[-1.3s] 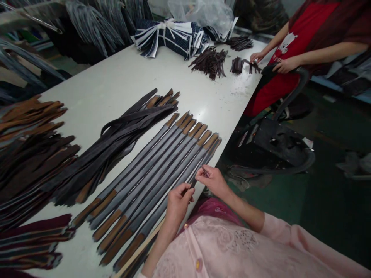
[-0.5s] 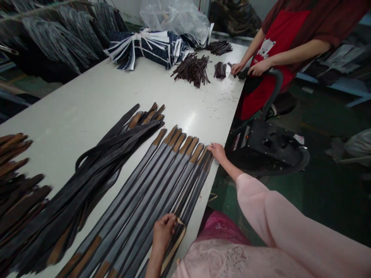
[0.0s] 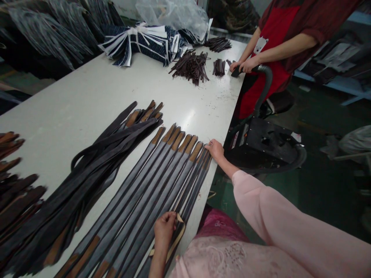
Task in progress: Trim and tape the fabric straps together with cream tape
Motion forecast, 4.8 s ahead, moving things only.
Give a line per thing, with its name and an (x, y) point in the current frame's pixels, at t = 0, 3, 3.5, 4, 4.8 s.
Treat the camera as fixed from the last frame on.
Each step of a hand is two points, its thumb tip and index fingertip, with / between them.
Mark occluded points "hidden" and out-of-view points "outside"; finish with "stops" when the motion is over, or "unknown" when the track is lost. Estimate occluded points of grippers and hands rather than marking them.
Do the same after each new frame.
dark tape with cream backing: (176, 216) hidden hidden hidden outside
grey fabric strap with brown tips: (180, 201) (180, 201) (180, 201) (180, 201) (176, 214)
right hand: (207, 146)/(209, 145) (172, 227)/(177, 216) (171, 230)/(176, 217) stops

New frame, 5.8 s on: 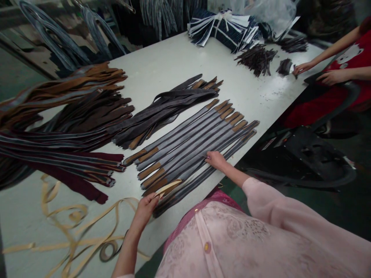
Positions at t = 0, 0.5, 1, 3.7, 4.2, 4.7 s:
grey fabric strap with brown tips: (206, 159) (207, 158) (238, 138) (238, 138) (238, 138) (204, 164)
right hand: (207, 158)/(209, 156) (204, 160)/(209, 159) (197, 183)/(193, 177) unknown

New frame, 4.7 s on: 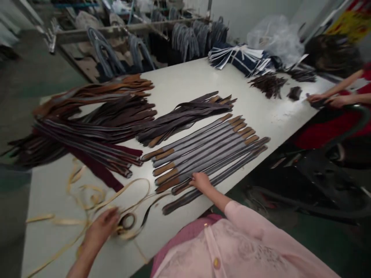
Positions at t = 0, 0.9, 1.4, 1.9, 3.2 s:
dark tape with cream backing: hidden (153, 206) (151, 213) (167, 191) (166, 197)
small thread snips: hidden hidden hidden (184, 178) (182, 196)
grey fabric strap with brown tips: (217, 168) (212, 167) (212, 168) (209, 165) (213, 170)
right hand: (191, 183)/(194, 181) (191, 183)/(195, 181) (190, 183)/(195, 180) (184, 183)/(189, 178) (184, 200)/(182, 194)

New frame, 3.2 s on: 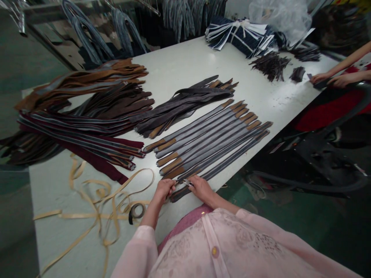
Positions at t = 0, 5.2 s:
dark tape with cream backing: (173, 185) (242, 136)
left hand: (177, 180)/(174, 187) (252, 132)/(244, 137)
right hand: (190, 187)/(188, 181) (260, 136)/(256, 140)

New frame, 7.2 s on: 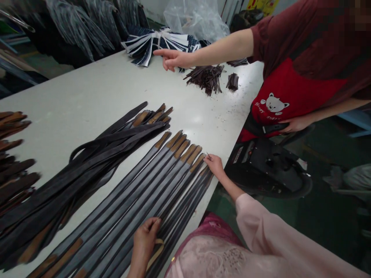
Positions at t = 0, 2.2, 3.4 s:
left hand: (162, 219)/(161, 226) (181, 174)/(178, 175) (161, 221)/(162, 226)

